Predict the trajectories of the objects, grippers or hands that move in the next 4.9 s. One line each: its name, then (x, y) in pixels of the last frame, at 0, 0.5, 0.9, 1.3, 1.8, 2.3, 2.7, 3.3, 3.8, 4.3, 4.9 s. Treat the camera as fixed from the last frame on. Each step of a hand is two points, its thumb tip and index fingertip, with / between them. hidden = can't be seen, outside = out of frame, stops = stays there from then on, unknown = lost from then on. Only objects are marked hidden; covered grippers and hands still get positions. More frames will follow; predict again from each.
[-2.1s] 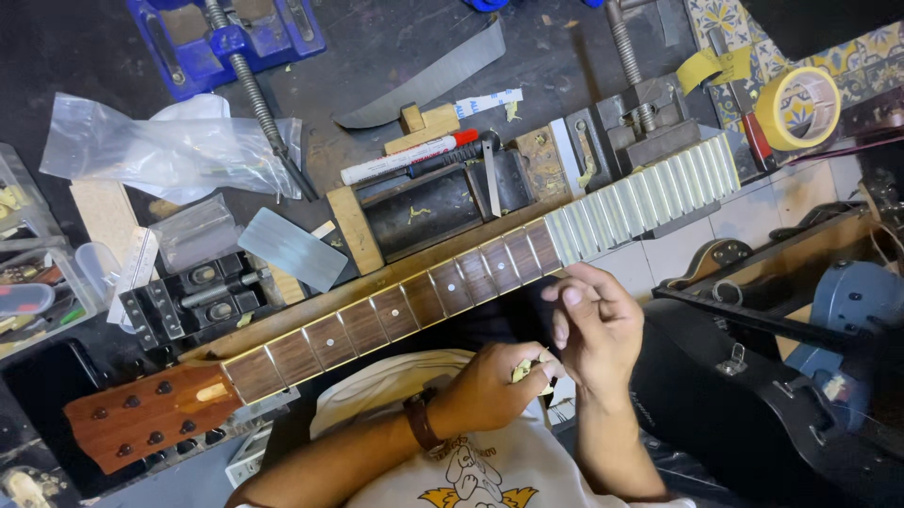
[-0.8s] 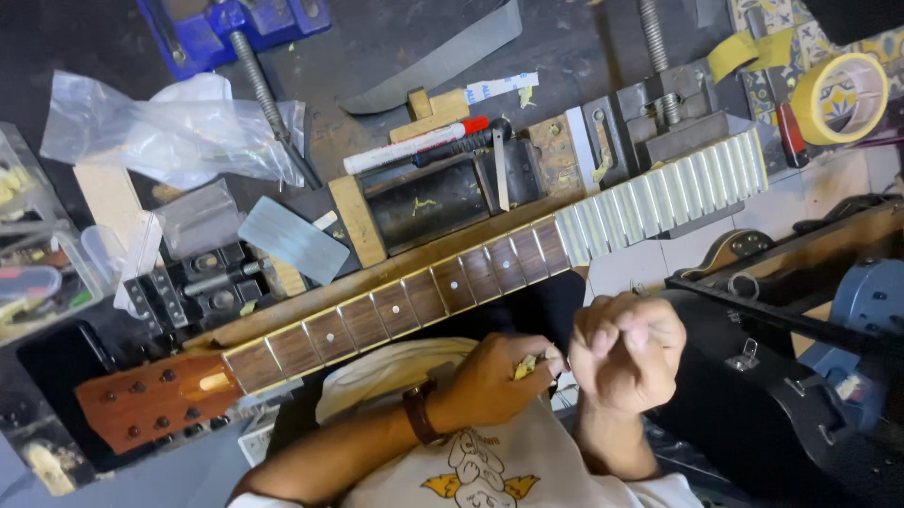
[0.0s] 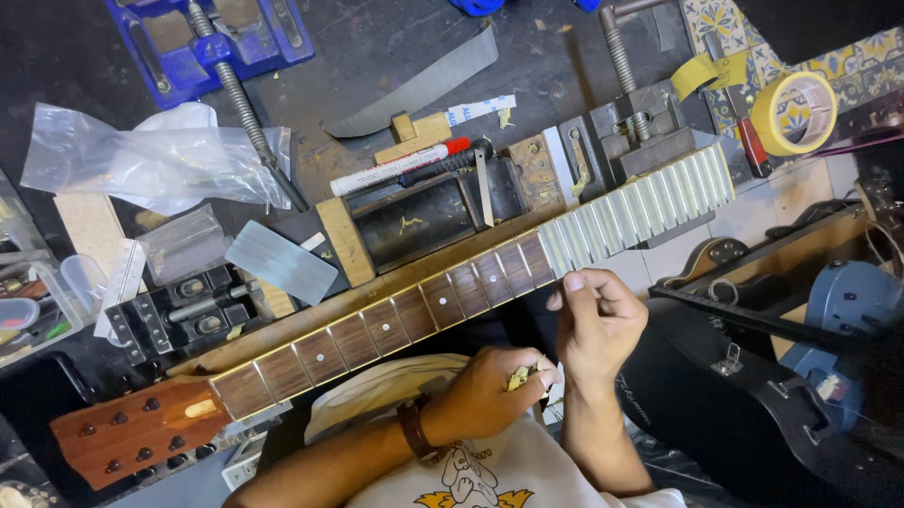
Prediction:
crumpled wad of masking tape: (518, 378) (514, 376) (513, 380) (507, 379) (502, 379) (502, 381) (501, 381) (479, 371) (510, 385) (549, 372) (544, 394)
strip of masking tape: (555, 248) (555, 248) (555, 248) (557, 246) (562, 240) (563, 244) (555, 214) (518, 353) hidden hidden hidden
left hand: (550, 374)/(534, 391) (548, 374)/(544, 387) (550, 381)/(544, 394) (543, 379)/(542, 394) (538, 378)/(542, 387) (538, 380)/(543, 390) (537, 381)/(541, 389) (521, 371)/(545, 341) (543, 384)/(526, 403) (579, 362)/(565, 377) (568, 388)/(563, 406)
right hand: (572, 273)/(562, 286) (603, 295)/(596, 310) (569, 279)/(567, 270) (580, 269)/(581, 268) (611, 238)/(614, 242) (574, 254)/(575, 236) (586, 187)/(591, 196) (539, 374)/(533, 363) (560, 205)/(542, 212) (527, 212)/(528, 224) (541, 187)/(529, 217)

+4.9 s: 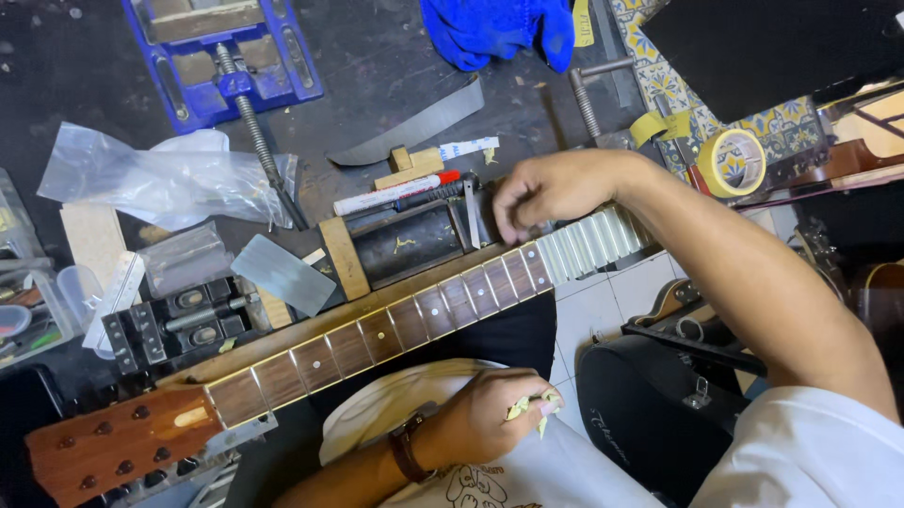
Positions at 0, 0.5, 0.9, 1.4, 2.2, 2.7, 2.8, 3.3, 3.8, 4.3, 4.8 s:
crumpled wad of masking tape: (525, 406) (527, 413) (524, 409) (525, 404) (503, 395) (495, 411) (491, 412) hidden hidden hidden hidden
strip of masking tape: (568, 253) (568, 253) (568, 253) (568, 253) (568, 253) (568, 253) (568, 253) (568, 253) (568, 253) (568, 253) (574, 272)
left hand: (548, 400)/(543, 417) (549, 408)/(542, 428) (544, 404)/(539, 419) (551, 400)/(548, 414) (515, 379)/(540, 364) (511, 401)/(524, 396) (508, 401)/(519, 401) (505, 379)/(474, 412) (508, 371)/(479, 407) (510, 373)/(484, 411) (513, 369)/(482, 400)
right hand: (522, 214)/(512, 241) (518, 226)/(501, 239) (523, 226)/(524, 230) (531, 220)/(516, 235) (526, 407)/(520, 393) (515, 406)/(520, 399) (514, 410)/(523, 404) (562, 322)/(558, 302) (562, 282)/(564, 290) (586, 307)/(589, 306) (603, 292)/(602, 283)

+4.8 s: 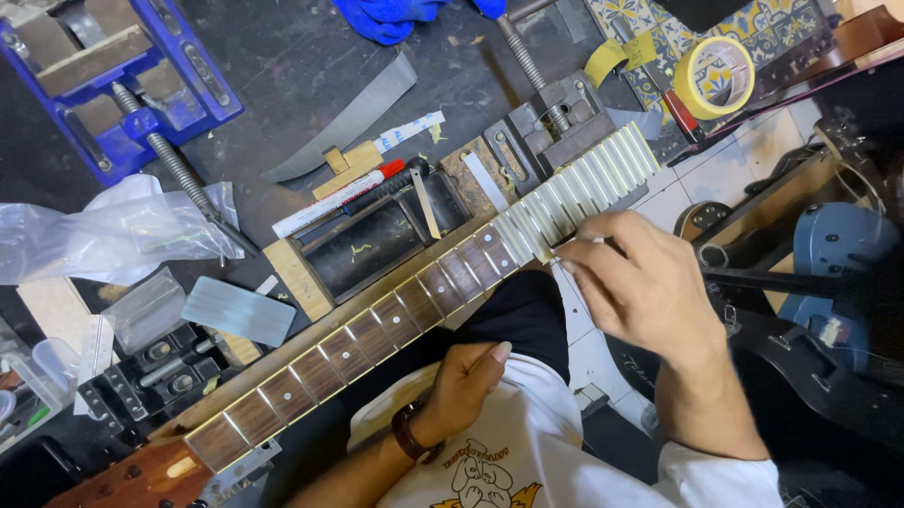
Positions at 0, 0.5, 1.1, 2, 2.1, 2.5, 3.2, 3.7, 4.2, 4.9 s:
strip of masking tape: (535, 243) (534, 222) (495, 182) (510, 165) (508, 170) hidden hidden (582, 298) (522, 351) (488, 332)
left hand: (504, 348)/(478, 385) (498, 345)/(475, 381) (507, 347)/(496, 382) (507, 348)/(493, 383) (506, 348)/(493, 383) (504, 348)/(491, 384) (504, 349)/(490, 385) (514, 349)/(513, 381) (528, 354)/(533, 332) (507, 340)/(508, 328)
right hand: (570, 258)/(568, 248) (552, 203)/(545, 210) (512, 176)/(499, 171) (509, 140)/(500, 160) (516, 146)/(495, 174) (517, 199)/(519, 204) (530, 209)/(534, 205) (587, 316)/(589, 315) (554, 349)/(536, 371) (519, 349)/(505, 337)

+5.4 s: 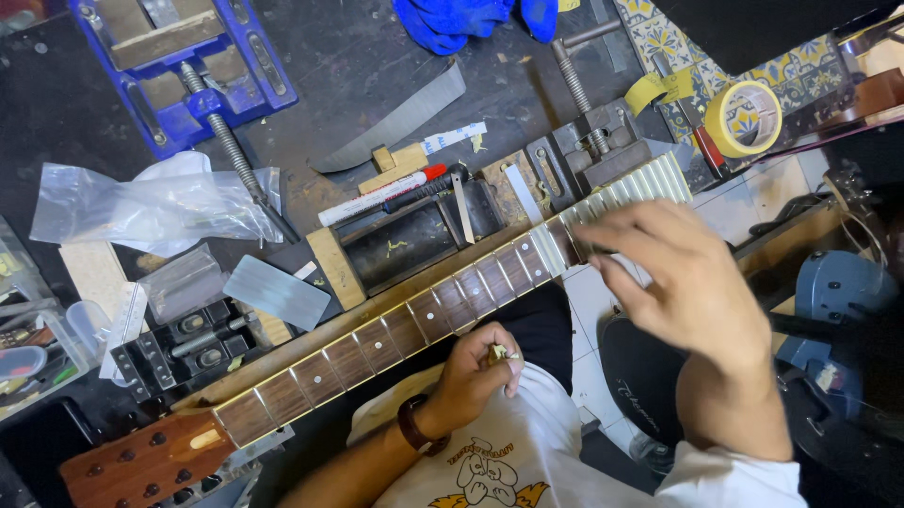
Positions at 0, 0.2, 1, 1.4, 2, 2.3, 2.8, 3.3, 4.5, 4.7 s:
strip of masking tape: (500, 353) (495, 359) (496, 364) (502, 363) (508, 370) (509, 372) (517, 376) (515, 376) (522, 340) (518, 339)
left hand: (518, 363)/(511, 364) (518, 368)/(511, 371) (517, 374)/(510, 375) (523, 376)/(516, 374) (528, 382)/(521, 383) (529, 383)/(522, 385) (540, 387)/(530, 387) (541, 387)/(532, 389) (538, 345)/(540, 353) (535, 345)/(538, 352)
right hand: (598, 267)/(572, 244) (568, 229)/(493, 210) (548, 240)/(491, 235) (548, 236)/(500, 243) (548, 229)/(523, 226) (547, 225)/(531, 224) (545, 230)/(522, 222) (551, 217)/(534, 228) (561, 294)/(572, 279) (555, 282)/(568, 279)

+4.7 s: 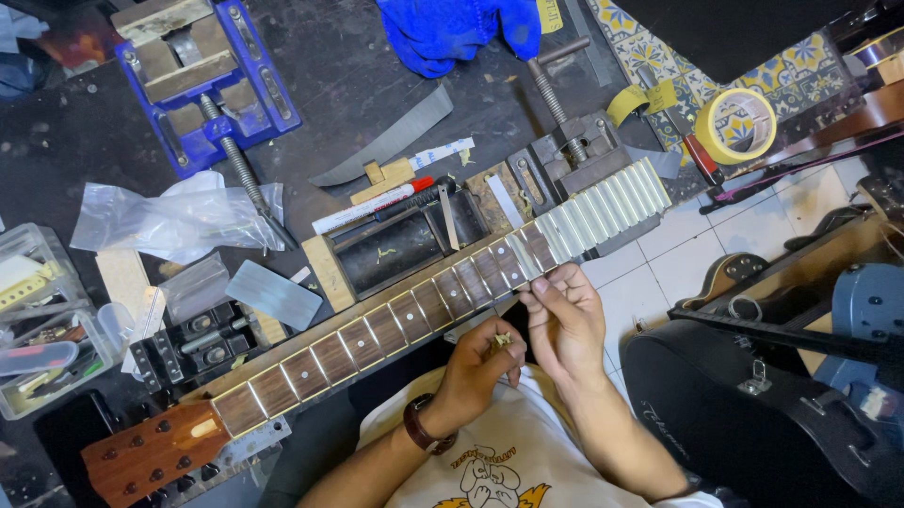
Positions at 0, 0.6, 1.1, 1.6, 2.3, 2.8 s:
right hand: (539, 285)/(551, 282) (591, 328)/(607, 326) (541, 289)/(545, 290) (537, 289)/(540, 301) (554, 297)/(554, 307) (553, 290)/(539, 279)

